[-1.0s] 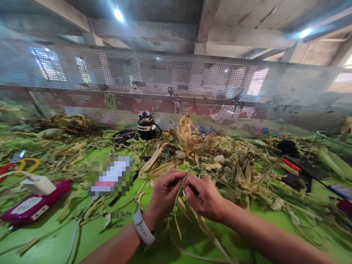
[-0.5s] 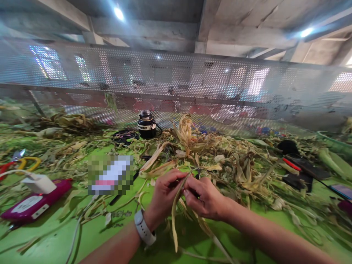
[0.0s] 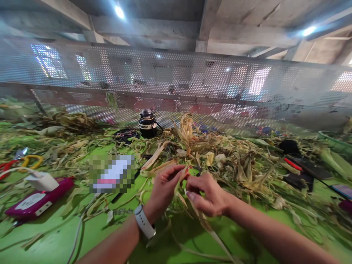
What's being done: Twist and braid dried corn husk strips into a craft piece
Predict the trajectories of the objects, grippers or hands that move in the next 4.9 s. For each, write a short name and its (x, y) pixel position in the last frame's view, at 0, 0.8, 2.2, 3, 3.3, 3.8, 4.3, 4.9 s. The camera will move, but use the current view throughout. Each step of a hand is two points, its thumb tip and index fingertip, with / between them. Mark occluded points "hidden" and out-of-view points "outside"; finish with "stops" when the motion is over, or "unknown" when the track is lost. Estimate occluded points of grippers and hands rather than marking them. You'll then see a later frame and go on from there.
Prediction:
twisted corn husk strips: (184, 177) (186, 174) (188, 177) (192, 170) (194, 168) (192, 172) (193, 173) (191, 165)
left hand: (188, 173)/(188, 169) (188, 171)/(189, 168) (186, 173)/(190, 171) (191, 175)/(193, 179) (190, 177)/(190, 182) (193, 182)/(196, 183) (195, 185)/(196, 186) (187, 172)/(188, 174)
right hand: (192, 192)/(196, 197) (191, 166)/(195, 178) (187, 184)/(188, 188) (193, 157)/(198, 171) (200, 157)/(213, 170) (189, 169)/(194, 175) (189, 165)/(196, 175) (197, 157)/(200, 162)

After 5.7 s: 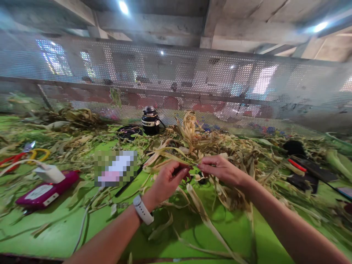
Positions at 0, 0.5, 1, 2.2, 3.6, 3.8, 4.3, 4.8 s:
twisted corn husk strips: (191, 164) (190, 162) (194, 160) (191, 166) (184, 166) (183, 167) (176, 164) (172, 161)
left hand: (190, 170)/(190, 171) (195, 178)/(196, 180) (196, 177)/(196, 178) (187, 165)/(186, 170) (183, 161)/(183, 162) (183, 162)/(183, 164) (165, 154)/(167, 160) (151, 152)/(149, 160)
right hand: (199, 166)/(205, 176) (192, 164)/(194, 172) (197, 158)/(199, 164) (194, 168)/(200, 175) (188, 174)/(190, 176) (188, 174)/(188, 177) (189, 185)/(188, 189) (194, 176)/(191, 174)

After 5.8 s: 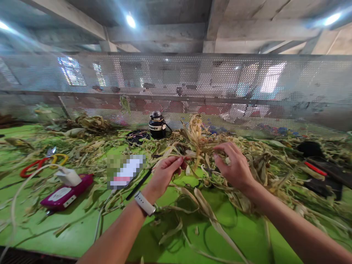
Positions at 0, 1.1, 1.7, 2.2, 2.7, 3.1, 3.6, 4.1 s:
twisted corn husk strips: (190, 157) (190, 168) (191, 172) (183, 173) (196, 168) (197, 170) (198, 172) (190, 161)
left hand: (185, 160)/(187, 161) (185, 157)/(186, 171) (189, 163)/(190, 166) (186, 160)/(188, 162) (193, 168)/(192, 166) (199, 176)/(196, 177) (195, 180)/(193, 181) (185, 163)/(181, 162)
right hand: (216, 156)/(212, 152) (201, 170)/(202, 173) (200, 174)/(198, 172) (190, 191)/(190, 195) (201, 165)/(204, 169) (202, 165)/(203, 168) (201, 164)/(205, 165) (202, 165)/(202, 166)

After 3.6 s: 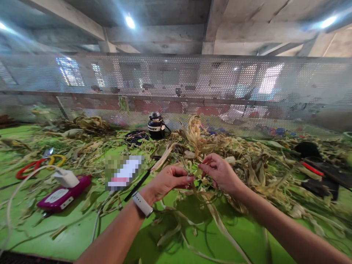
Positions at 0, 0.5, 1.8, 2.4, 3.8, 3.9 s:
twisted corn husk strips: (196, 173) (189, 162) (170, 150) (192, 166) stops
left hand: (194, 181)/(192, 182) (184, 164)/(180, 163) (165, 148)/(161, 148) (192, 169)/(189, 170) stops
right hand: (200, 164)/(204, 166) (201, 166)/(200, 166) (206, 164)/(207, 166) (203, 172)/(200, 171) (198, 167)/(197, 173) (197, 169)/(197, 171)

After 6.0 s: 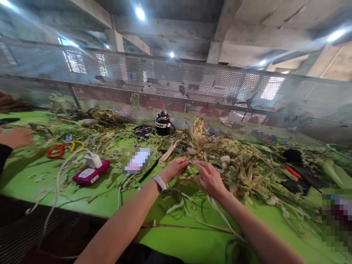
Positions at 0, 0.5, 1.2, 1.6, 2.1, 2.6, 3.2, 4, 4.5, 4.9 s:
twisted corn husk strips: (191, 164) (196, 169) (196, 160) (201, 163) (198, 166) (200, 164) (197, 161) (199, 164) stops
right hand: (199, 175)/(193, 165) (197, 173)/(195, 173) (200, 159)/(199, 163) (205, 159)/(204, 164) (199, 165)/(196, 167) (202, 163)/(202, 169) (202, 164)/(201, 165) (200, 165)/(197, 167) stops

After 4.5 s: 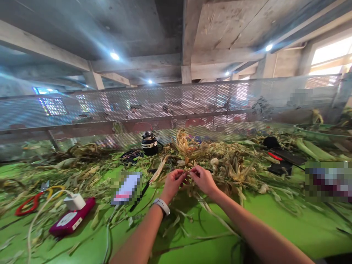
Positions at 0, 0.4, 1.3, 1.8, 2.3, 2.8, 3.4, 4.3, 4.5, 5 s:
twisted corn husk strips: (188, 172) (188, 172) (188, 173) (189, 173) (189, 174) (188, 175) (197, 173) (186, 164) (187, 165) (179, 165)
left hand: (188, 173)/(186, 174) (189, 174)/(186, 175) (191, 177)/(189, 177) (191, 177)/(190, 177) (191, 178)/(190, 177) (190, 181)/(193, 180) (195, 183)/(196, 182) (187, 171)/(186, 173) (187, 173)/(186, 176) (175, 163)/(173, 164)
right hand: (190, 173)/(190, 175) (189, 174)/(190, 176) (190, 173)/(187, 174) (190, 173)/(190, 172) (190, 173)/(191, 172) (188, 172)/(191, 176) (205, 155)/(205, 158) (191, 167)/(192, 171) (192, 166)/(193, 170) (197, 176)/(195, 173)

